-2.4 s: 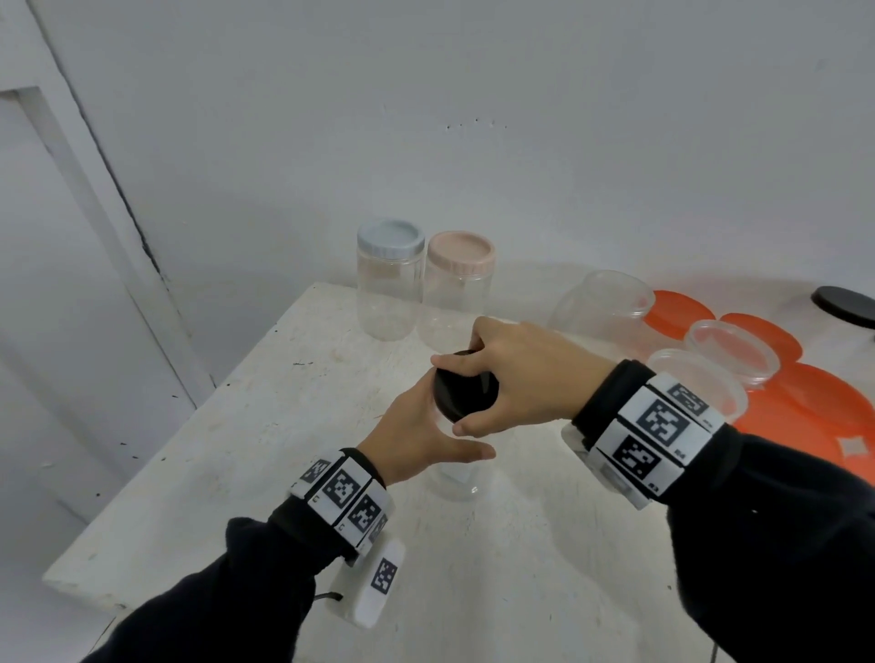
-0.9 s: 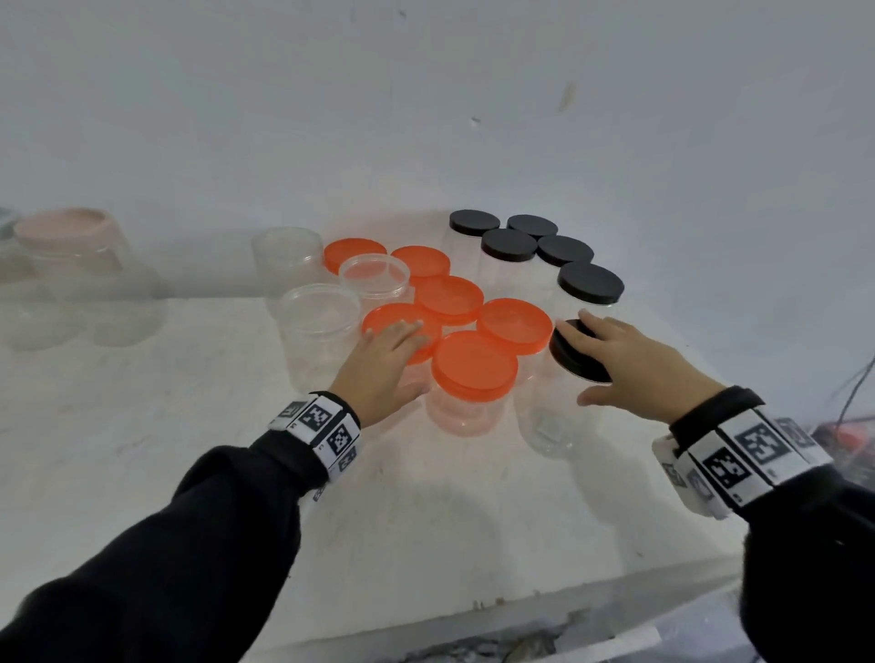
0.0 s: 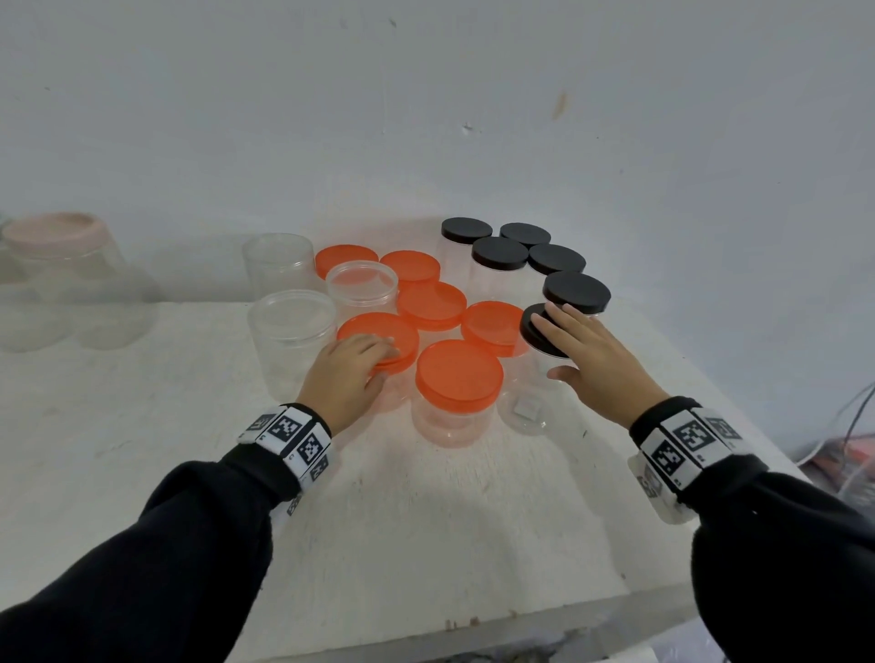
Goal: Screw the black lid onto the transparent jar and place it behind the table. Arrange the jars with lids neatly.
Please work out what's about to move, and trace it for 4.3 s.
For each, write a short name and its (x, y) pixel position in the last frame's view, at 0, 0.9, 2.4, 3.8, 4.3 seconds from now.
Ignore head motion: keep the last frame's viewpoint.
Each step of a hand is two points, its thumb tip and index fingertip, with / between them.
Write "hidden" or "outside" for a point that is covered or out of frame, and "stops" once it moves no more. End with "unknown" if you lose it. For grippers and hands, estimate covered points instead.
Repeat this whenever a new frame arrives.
clear jar with black lid: (539, 372) (470, 331) hidden hidden hidden
clear jar with blue lid: (16, 290) (16, 290) outside outside outside
clear jar with pink lid: (82, 280) (82, 280) (12, 256) (2, 259) (3, 261)
short jar with clear lid: (282, 269) (282, 269) (282, 269) (197, 272) (98, 278)
left hand: (378, 375)/(395, 357) (45, 348)/(25, 324) outside (28, 268)/(10, 223) (31, 267)/(12, 226)
right hand: (552, 380)/(536, 321) (154, 324)/(159, 277) outside/(49, 249) (161, 273)/(186, 241) (60, 285)/(79, 244)

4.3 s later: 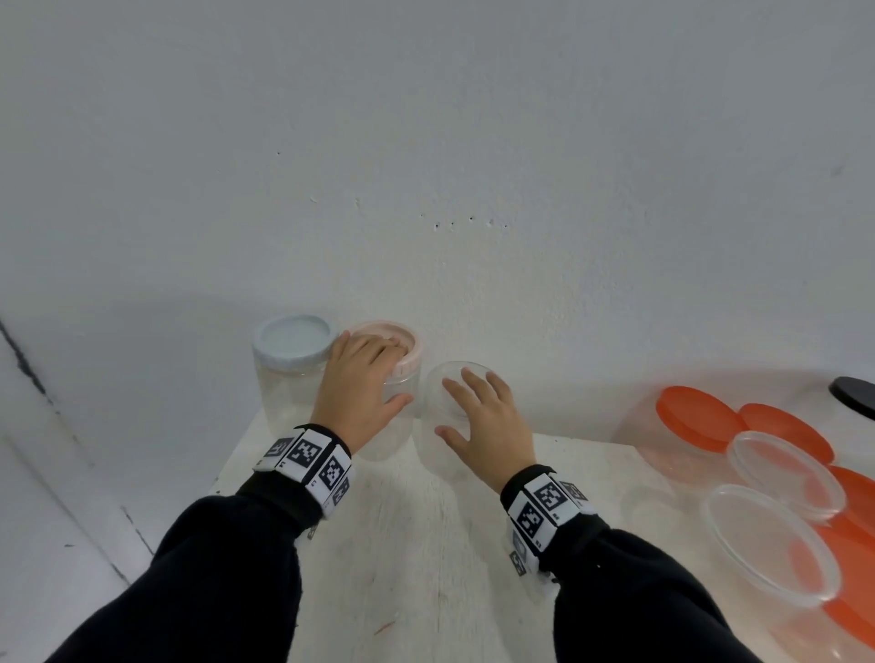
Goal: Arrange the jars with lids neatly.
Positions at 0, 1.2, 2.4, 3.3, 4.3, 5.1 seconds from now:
short jar with clear lid: (759, 567) (759, 567) (536, 422) stops
tall jar with clear lid: (777, 489) (777, 489) (777, 489) (769, 504) (694, 544) (602, 556)
clear jar with orange lid: (858, 604) (858, 604) (858, 604) (858, 604) (858, 604) (732, 574)
left hand: (409, 401)/(402, 356) (403, 397)/(396, 350) (407, 399)/(399, 355) (403, 402)/(396, 355) (784, 559)/(716, 474) (666, 587)/(625, 487)
right hand: (435, 425)/(447, 376) (646, 539)/(677, 497) (512, 424)/(527, 377) (652, 450)/(676, 401) (760, 584)/(762, 487) (738, 607)/(720, 518)

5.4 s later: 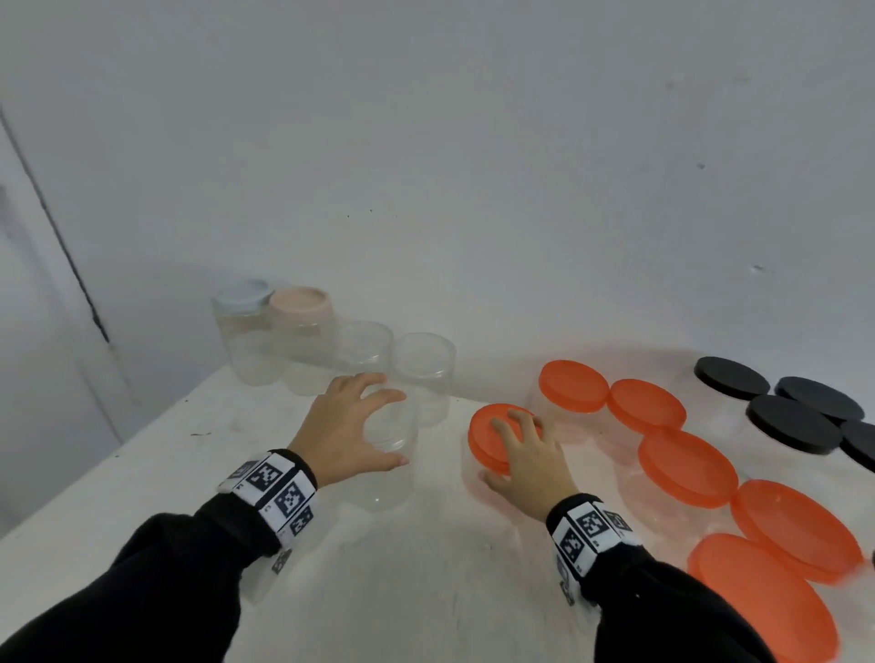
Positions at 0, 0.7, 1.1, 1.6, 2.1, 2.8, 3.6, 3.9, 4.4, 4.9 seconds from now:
tall jar with clear lid: (381, 446) (381, 311) stops
clear jar with orange lid: (500, 457) (486, 423) (485, 412) (483, 409) (483, 397) (478, 391) (483, 397) stops
clear jar with orange lid: (569, 402) (569, 402) (569, 402) (569, 402) (569, 402) (569, 402) (563, 402) (552, 408) stops
left hand: (411, 462)/(407, 398) (411, 312)/(397, 268) (414, 304)/(399, 264) (442, 307)/(422, 264) (442, 387)/(440, 364) (433, 379)/(441, 365) (433, 377)/(440, 364) (433, 378)/(440, 364) (433, 378)/(440, 364) (425, 385)/(434, 365)
right hand: (480, 477)/(494, 425) (464, 432)/(478, 388) (464, 422)/(477, 379) (467, 421)/(478, 374) (469, 414)/(478, 363) (465, 408)/(475, 359) (543, 400)/(556, 369) (537, 414)/(544, 381) (530, 409)/(540, 373) (529, 443)/(544, 402)

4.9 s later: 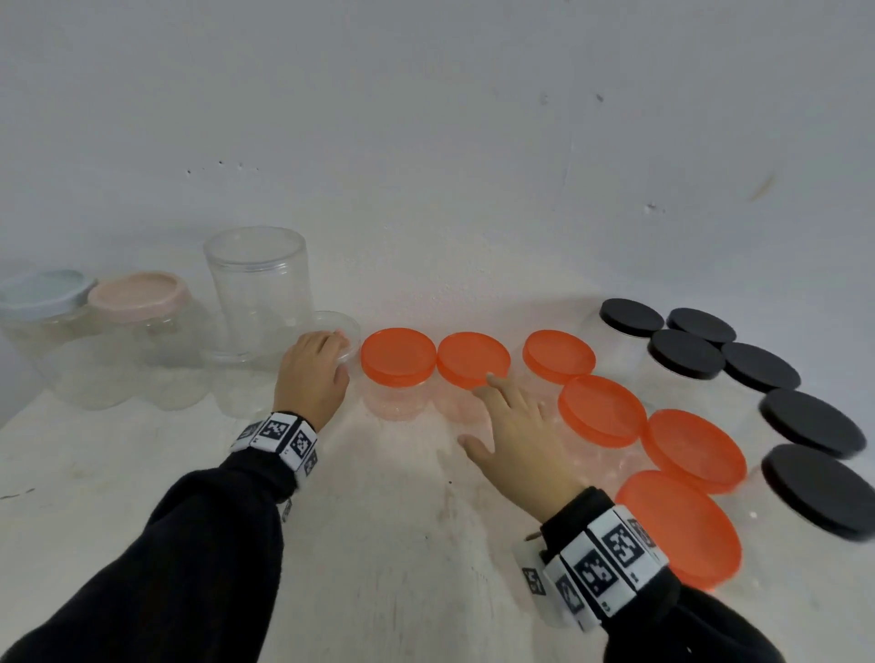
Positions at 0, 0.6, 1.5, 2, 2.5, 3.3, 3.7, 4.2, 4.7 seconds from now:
clear jar with orange lid: (670, 541) (665, 564) (457, 457) (419, 334) (414, 336) (407, 326) stops
clear jar with orange lid: (595, 427) (595, 427) (603, 428) (551, 443) (501, 459) (514, 386) (491, 333) (488, 331) (485, 329)
left hand: (333, 377)/(341, 351) (376, 384)/(383, 356) (455, 498)/(434, 381) (429, 351)/(386, 280) (428, 341)/(408, 305) (414, 345)/(409, 302) (413, 348)/(411, 301) (412, 363)/(410, 303) (413, 362)/(410, 302)
right hand: (459, 429)/(470, 378) (626, 563)/(624, 491) (564, 418)/(564, 387) (534, 453)/(541, 395) (487, 501)/(493, 418) (487, 419)/(526, 347) (474, 350)/(522, 294) (468, 369)/(518, 336) (465, 372)/(511, 336)

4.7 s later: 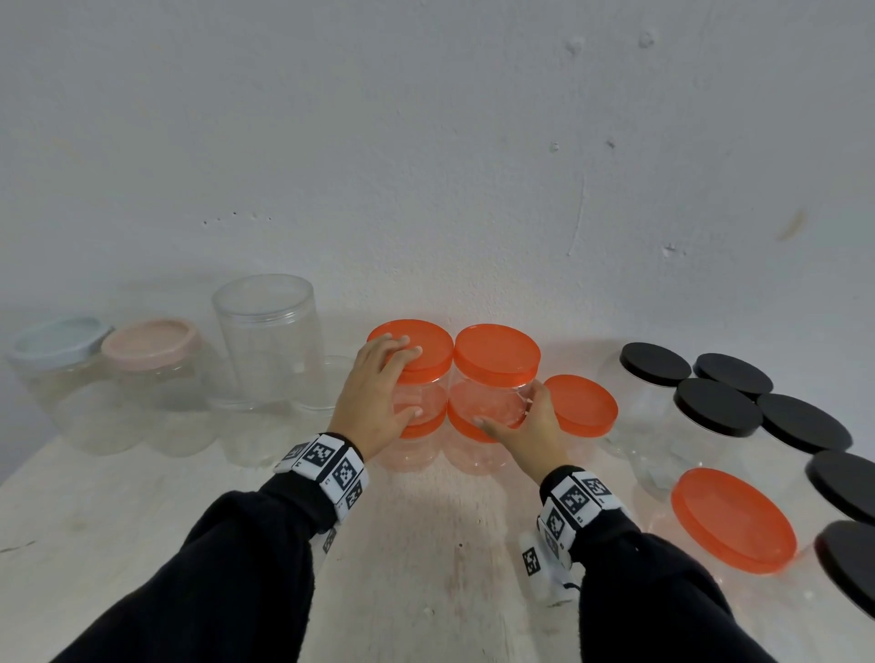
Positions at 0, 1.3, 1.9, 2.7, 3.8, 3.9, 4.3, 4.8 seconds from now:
clear jar with orange lid: (574, 421) (558, 429) stops
clear jar with orange lid: (720, 537) (720, 537) (669, 527) (585, 550) (578, 386) (576, 385) (575, 379) (573, 377)
left hand: (419, 410)/(416, 348) (418, 409)/(414, 348) (418, 410)/(411, 348) (418, 412)/(411, 350) (420, 411)/(414, 350) (420, 414)/(414, 350) (420, 411)/(415, 349) (420, 376)/(412, 341)
right hand: (473, 421)/(522, 381) (554, 449)/(565, 398) (639, 564)/(642, 517) (571, 604)/(560, 499) (549, 422)/(607, 398) (549, 419)/(606, 395) (545, 415)/(606, 395) (609, 507)/(624, 470)

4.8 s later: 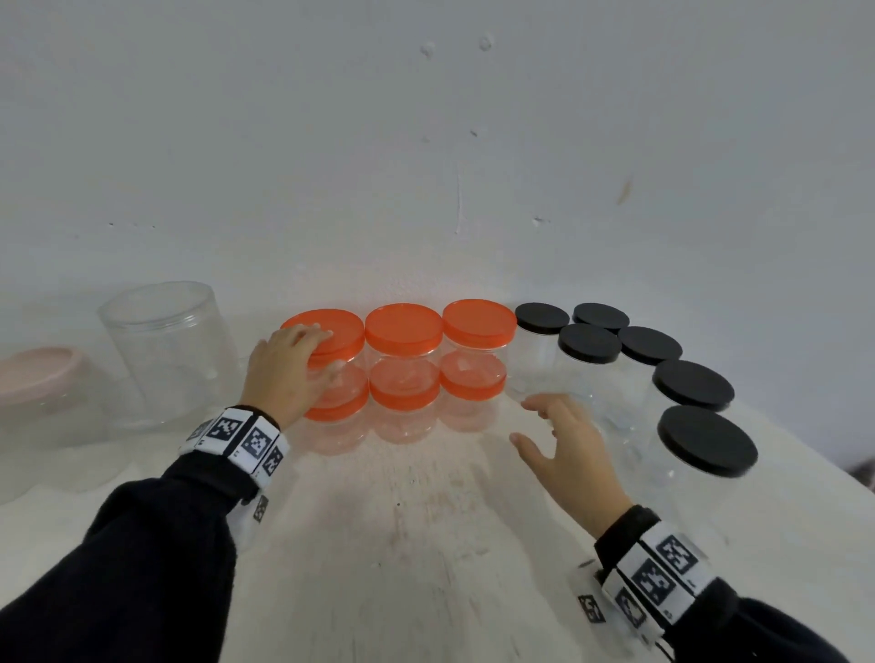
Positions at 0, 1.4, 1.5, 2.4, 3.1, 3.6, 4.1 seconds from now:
clear jar with black lid: (684, 481) (730, 389) (713, 379) (693, 356) stops
clear jar with black lid: (673, 418) (688, 430) (668, 434) (495, 428) stops
clear jar with black lid: (578, 379) (578, 379) (578, 379) (578, 379) (586, 394) (580, 457) (583, 472)
clear jar with black lid: (633, 381) (633, 381) (633, 381) (633, 381) (699, 395) (753, 404) (768, 383)
clear jar with black lid: (535, 351) (535, 351) (535, 351) (535, 351) (535, 351) (535, 351) (553, 354)
left hand: (338, 360)/(325, 330) (719, 419)/(672, 376) (699, 424)/(646, 380) (620, 376)/(589, 346) (621, 377)/(585, 343) (625, 448)/(593, 396) (648, 434)/(563, 395)
right hand: (512, 437)/(520, 405) (724, 386)/(731, 345) (707, 375)/(713, 336) (671, 375)/(672, 309) (705, 389)/(699, 364) (712, 379)/(711, 360) (554, 342)/(545, 313)

